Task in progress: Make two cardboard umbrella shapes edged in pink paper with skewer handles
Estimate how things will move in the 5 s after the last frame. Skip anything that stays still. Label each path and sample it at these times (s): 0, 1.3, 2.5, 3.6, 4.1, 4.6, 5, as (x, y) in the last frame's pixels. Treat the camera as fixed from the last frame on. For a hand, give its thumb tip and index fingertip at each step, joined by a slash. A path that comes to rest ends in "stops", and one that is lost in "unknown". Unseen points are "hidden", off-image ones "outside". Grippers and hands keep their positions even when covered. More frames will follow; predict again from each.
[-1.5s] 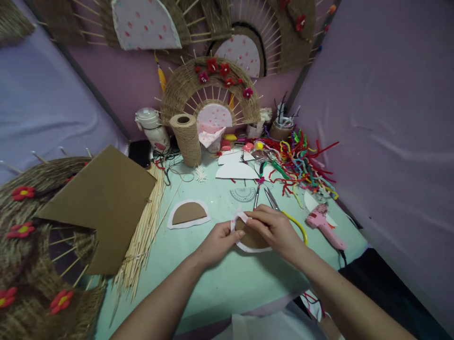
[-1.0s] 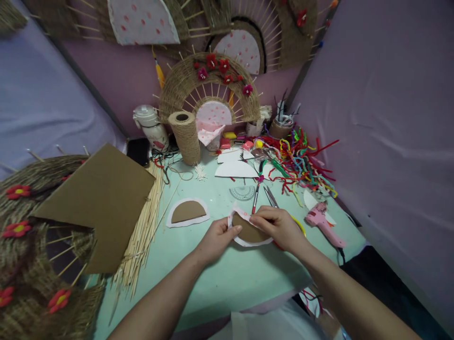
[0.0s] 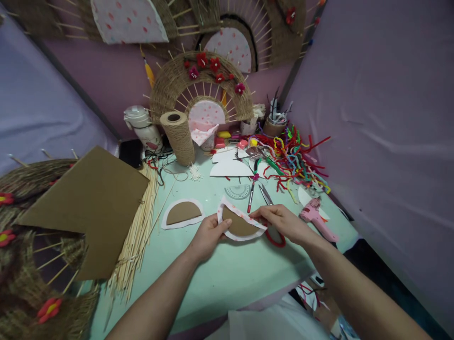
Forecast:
cardboard semicircle edged in pink paper: (240, 224) (240, 223) (237, 224) (238, 223) (236, 220) (234, 218) (232, 217)
left hand: (233, 219)/(236, 218) (234, 218)/(236, 217) (233, 220)/(234, 222) (233, 220)/(234, 223) (231, 216)/(233, 216) (227, 213)/(230, 210) (227, 213)/(230, 210)
right hand: (256, 209)/(251, 223) (254, 212)/(252, 227) (235, 209)/(235, 217) (235, 207)/(234, 217) (242, 207)/(240, 216) (247, 212)/(253, 225) (248, 216)/(250, 226)

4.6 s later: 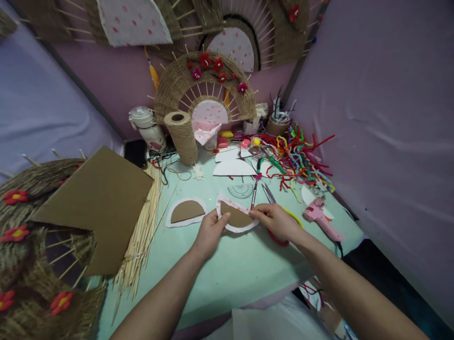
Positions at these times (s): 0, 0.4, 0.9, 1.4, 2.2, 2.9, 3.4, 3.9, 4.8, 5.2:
cardboard semicircle edged in pink paper: (237, 216) (236, 215) (233, 215) (228, 218) (220, 215) (229, 243) (231, 247) (232, 247) (231, 233) (213, 205)
scissors with red and yellow handles: (275, 203) (275, 203) (275, 203) (275, 203) (284, 218) (282, 235) (279, 237) (279, 238) (292, 227) (280, 226)
left hand: (230, 212)/(233, 209) (231, 211)/(233, 208) (228, 208)/(231, 205) (235, 217)/(239, 213) (224, 209)/(228, 205) (234, 233)/(243, 235) (235, 236)/(247, 237) (236, 234)/(247, 234) (231, 223)/(241, 222) (206, 197)/(213, 192)
right hand: (250, 211)/(256, 223) (251, 214)/(253, 225) (247, 215)/(247, 224) (238, 213)/(240, 213) (290, 230)/(295, 232) (291, 258)/(288, 233) (287, 254)/(288, 237) (287, 255)/(290, 244) (292, 240)/(296, 235) (275, 245)/(281, 230)

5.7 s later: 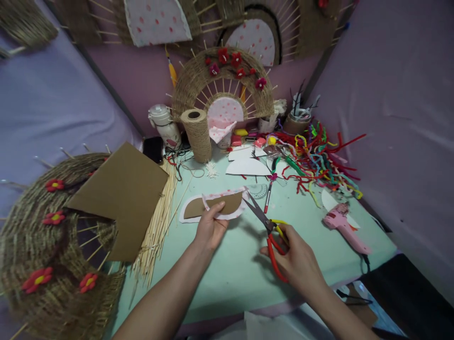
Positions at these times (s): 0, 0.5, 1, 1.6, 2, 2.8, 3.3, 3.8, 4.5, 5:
cardboard semicircle edged in pink paper: (225, 204) (229, 207) (229, 207) (238, 212) (239, 213) (241, 212) (241, 214) (246, 219) (251, 227) (261, 200)
scissors with red and yellow handles: (270, 226) (270, 223) (269, 224) (269, 219) (271, 221) (281, 219) (290, 216) stops
left hand: (224, 202)/(222, 193) (227, 204)/(224, 194) (229, 206)/(226, 196) (237, 211)/(236, 200) (239, 213)/(237, 202) (239, 213)/(238, 202) (239, 211)/(236, 200) (247, 216)/(241, 205) (255, 227)/(253, 212) (239, 214)/(247, 208)
right hand: (269, 245)/(273, 232) (265, 239)/(272, 228) (267, 240)/(271, 229) (267, 233)/(273, 226) (269, 233)/(275, 232) (275, 229)/(284, 233) (291, 235)/(299, 236) (273, 227)/(271, 218) (278, 222)/(274, 224) (271, 211)/(271, 209)

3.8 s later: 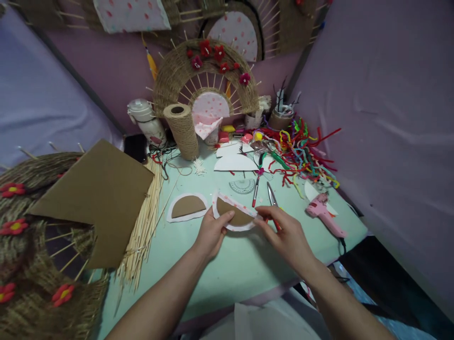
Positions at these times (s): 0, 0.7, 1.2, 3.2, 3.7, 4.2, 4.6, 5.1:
cardboard semicircle edged in pink paper: (234, 213) (239, 221) (247, 194) (221, 201) stops
pink hot glue gun: (323, 213) (323, 213) (323, 213) (291, 226) (280, 228) stops
left hand: (235, 210)/(229, 201) (243, 221)/(241, 207) (226, 209)/(234, 203) (220, 201)/(223, 194) stops
right hand: (259, 219)/(258, 211) (264, 214)/(261, 217) (257, 204)/(258, 203) (283, 234)/(270, 230) (273, 236)/(276, 249) (272, 236)/(261, 237) (274, 231)/(259, 215) (272, 234)/(258, 224)

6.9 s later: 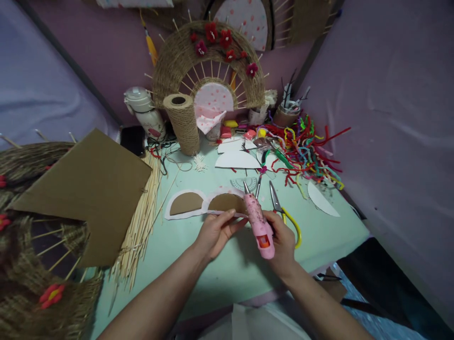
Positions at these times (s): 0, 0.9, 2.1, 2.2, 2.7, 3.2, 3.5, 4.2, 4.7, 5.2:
pink hot glue gun: (258, 225) (241, 249) (286, 233) (281, 232) (278, 234) (279, 238) (280, 234) (280, 249) (287, 244) (285, 241)
left hand: (235, 209)/(237, 209) (244, 223)/(239, 220) (238, 213)/(234, 204) (238, 212)/(235, 205) (235, 210)/(235, 203) (236, 210)/(237, 205) (238, 212)/(239, 208) (232, 206)/(234, 207) (237, 211)/(237, 212) (236, 209)/(237, 211)
right hand: (256, 226)/(254, 219) (249, 234)/(243, 230) (267, 236)/(259, 222) (268, 237)/(257, 220) (269, 240)/(263, 233) (268, 243)/(263, 238) (271, 242)/(264, 242) (273, 253)/(270, 250) (276, 245)/(275, 245) (273, 246)/(265, 240)

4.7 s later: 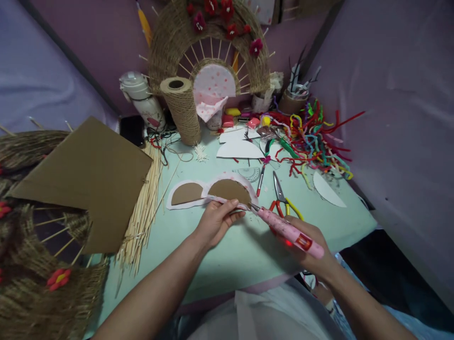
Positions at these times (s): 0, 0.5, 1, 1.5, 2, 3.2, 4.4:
pink hot glue gun: (290, 232) (288, 230) (288, 228) (288, 228) (289, 227) (334, 202) (327, 202)
left hand: (238, 200)/(238, 201) (237, 198)/(238, 200) (237, 198)/(238, 200) (238, 199)/(240, 202) (239, 199)/(241, 202) (235, 193)/(233, 194) (238, 199)/(239, 196)
right hand: (278, 234)/(277, 234) (275, 235)/(267, 230) (275, 232)/(263, 213) (276, 231)/(268, 218) (277, 231)/(272, 224) (324, 212)/(329, 206) (261, 195)/(272, 191)

